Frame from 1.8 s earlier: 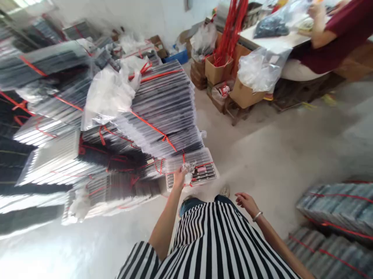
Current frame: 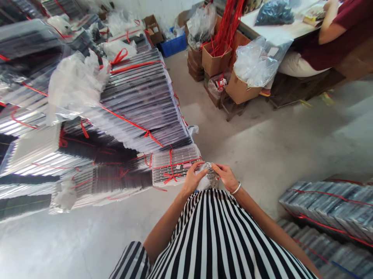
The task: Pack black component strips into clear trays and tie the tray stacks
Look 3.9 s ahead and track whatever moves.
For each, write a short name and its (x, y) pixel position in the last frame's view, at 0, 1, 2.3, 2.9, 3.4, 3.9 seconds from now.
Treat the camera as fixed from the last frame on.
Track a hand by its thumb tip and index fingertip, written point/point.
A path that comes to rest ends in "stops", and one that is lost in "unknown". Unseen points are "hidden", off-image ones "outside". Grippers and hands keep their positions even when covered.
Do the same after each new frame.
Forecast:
small clear plastic bag of parts: (208, 175) (201, 179) (218, 167) (255, 87) (259, 56) hidden
left hand: (207, 170)/(205, 163) (200, 165)/(204, 171) (178, 172)/(174, 163) (183, 165)/(174, 161) (185, 167)/(175, 162) (184, 162)/(176, 157)
right hand: (212, 165)/(207, 168) (210, 168)/(208, 175) (224, 166)/(224, 166) (266, 83)/(261, 82) (269, 55)/(263, 55) (227, 129)/(228, 129)

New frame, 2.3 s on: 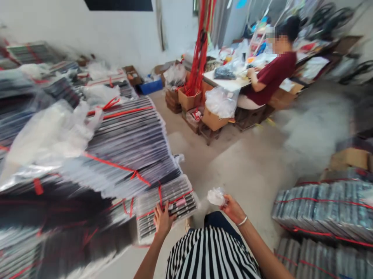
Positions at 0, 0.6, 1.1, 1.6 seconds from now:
small clear plastic bag of parts: (216, 197) (230, 119) (225, 99) hidden
stack of clear trays with black strips: (167, 207) (165, 197) (167, 201) (175, 191)
red plastic tying strap: (161, 205) (162, 203) (162, 205) (169, 197)
left hand: (173, 214)/(167, 202) (178, 202)/(166, 200) (180, 205)/(168, 200) (179, 199)/(169, 195)
right hand: (223, 196)/(223, 196) (237, 118)/(233, 118) (232, 99)/(228, 99) (214, 155)/(215, 155)

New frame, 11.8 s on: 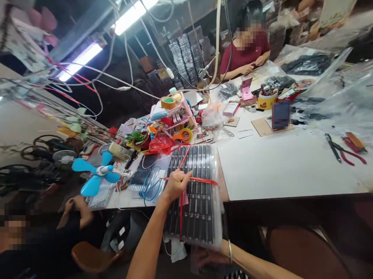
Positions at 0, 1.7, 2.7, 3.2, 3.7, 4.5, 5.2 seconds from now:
stack of clear trays with black strips: (192, 195) (187, 196) (196, 185) (191, 178) stops
red plastic tying strap: (183, 181) (181, 184) (189, 174) (182, 167) (184, 140) hidden (188, 140)
right hand: (203, 237)/(191, 241) (204, 144)/(203, 149) (205, 148)/(206, 150) (189, 136)/(187, 138) (185, 129)/(192, 134) unknown

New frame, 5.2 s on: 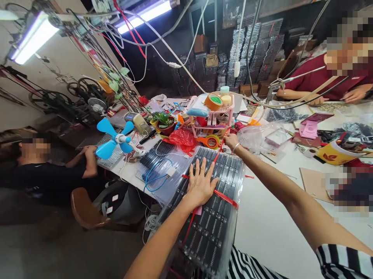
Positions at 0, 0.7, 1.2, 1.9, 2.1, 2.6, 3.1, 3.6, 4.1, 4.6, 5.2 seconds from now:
red plastic tying strap: (218, 155) (219, 157) (219, 159) (219, 157) (217, 159) (219, 157) (220, 158) (233, 150) (234, 146) (220, 151) (222, 150)
left hand: (216, 180)/(214, 163) (216, 182)/(211, 165) (213, 183)/(211, 168) (213, 181)/(215, 167) (213, 181)/(215, 168) (214, 181)/(213, 165) (214, 185)/(214, 170) (228, 152)/(224, 155) (235, 147)/(232, 147) (218, 133)/(219, 137) (224, 142)/(226, 141)

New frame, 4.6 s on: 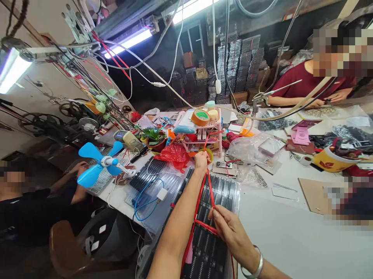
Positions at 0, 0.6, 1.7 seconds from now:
red plastic tying strap: (208, 174) (211, 171) (194, 214)
left hand: (206, 151)/(208, 155) (211, 163)/(213, 162) (190, 213)/(201, 215)
right hand: (211, 211)/(210, 224) (226, 140)/(227, 144) (271, 231)/(266, 226)

